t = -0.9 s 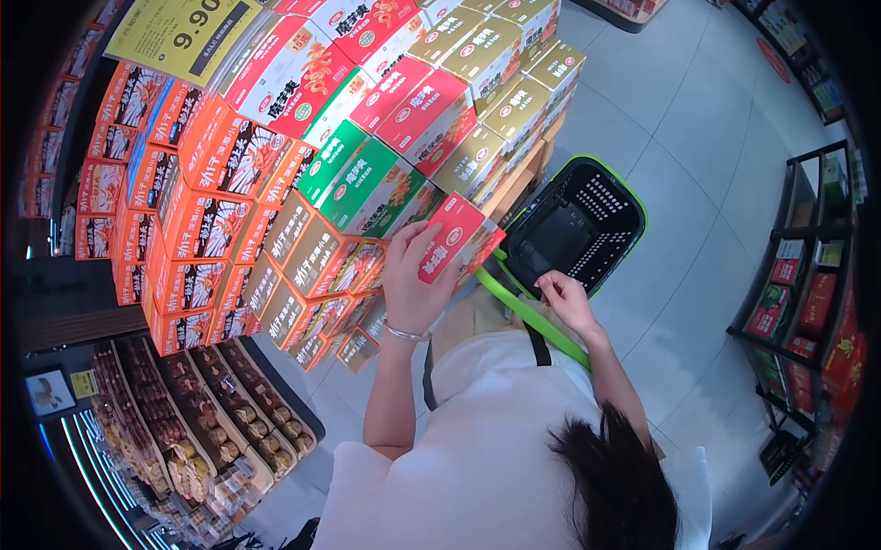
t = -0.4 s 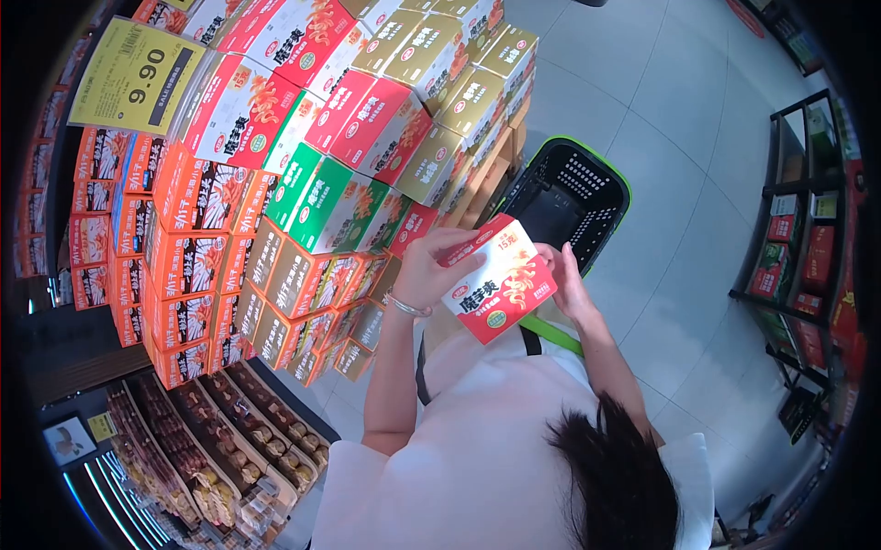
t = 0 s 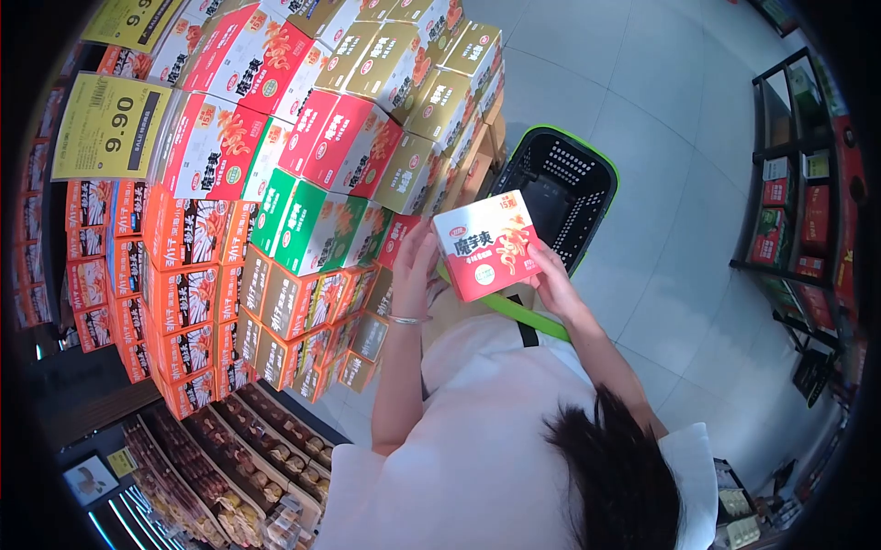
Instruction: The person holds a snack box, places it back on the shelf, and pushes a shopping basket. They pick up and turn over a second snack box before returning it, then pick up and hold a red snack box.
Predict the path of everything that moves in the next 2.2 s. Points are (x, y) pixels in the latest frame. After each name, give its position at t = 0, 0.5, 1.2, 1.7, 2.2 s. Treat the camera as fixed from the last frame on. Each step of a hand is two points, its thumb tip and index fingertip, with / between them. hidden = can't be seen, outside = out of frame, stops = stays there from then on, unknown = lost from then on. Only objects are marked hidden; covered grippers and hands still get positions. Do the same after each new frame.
red and white snack box: (487, 246) (489, 227) (478, 234) stops
left hand: (430, 236)/(429, 221) (460, 262)/(443, 225) (450, 269)/(435, 231) stops

